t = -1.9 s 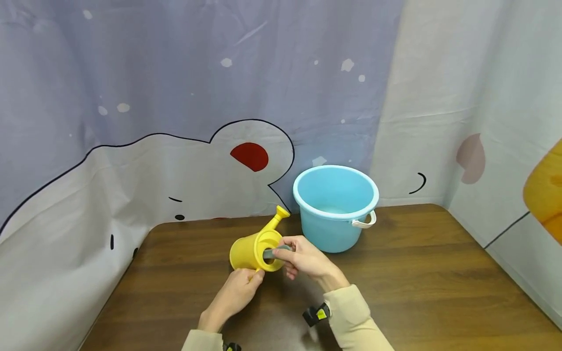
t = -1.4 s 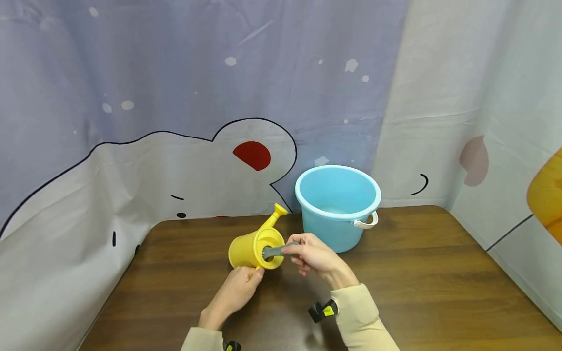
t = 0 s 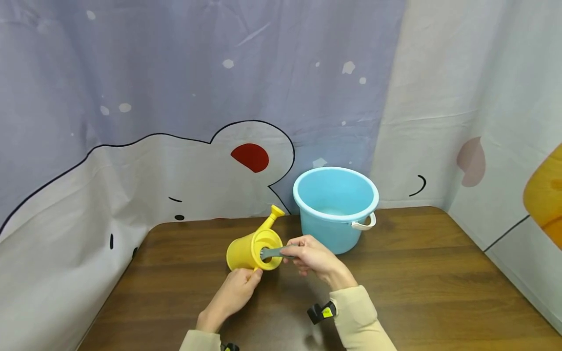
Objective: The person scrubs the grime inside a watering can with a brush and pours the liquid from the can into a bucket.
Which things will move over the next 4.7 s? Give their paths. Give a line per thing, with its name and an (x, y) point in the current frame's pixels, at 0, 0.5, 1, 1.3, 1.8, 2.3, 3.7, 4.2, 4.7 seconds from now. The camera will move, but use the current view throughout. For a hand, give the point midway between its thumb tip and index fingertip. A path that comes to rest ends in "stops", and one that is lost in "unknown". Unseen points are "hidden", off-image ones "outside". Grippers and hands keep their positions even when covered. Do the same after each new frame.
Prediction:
right hand: (282, 256) (273, 257) (271, 259) (277, 258) (281, 253) (271, 256) (274, 248) (268, 255) (272, 252)

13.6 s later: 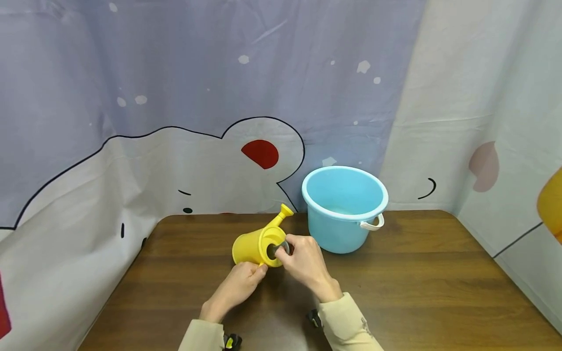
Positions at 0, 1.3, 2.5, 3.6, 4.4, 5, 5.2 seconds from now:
right hand: (288, 251) (291, 249) (286, 245) (282, 243) (278, 244) (282, 247) (284, 247)

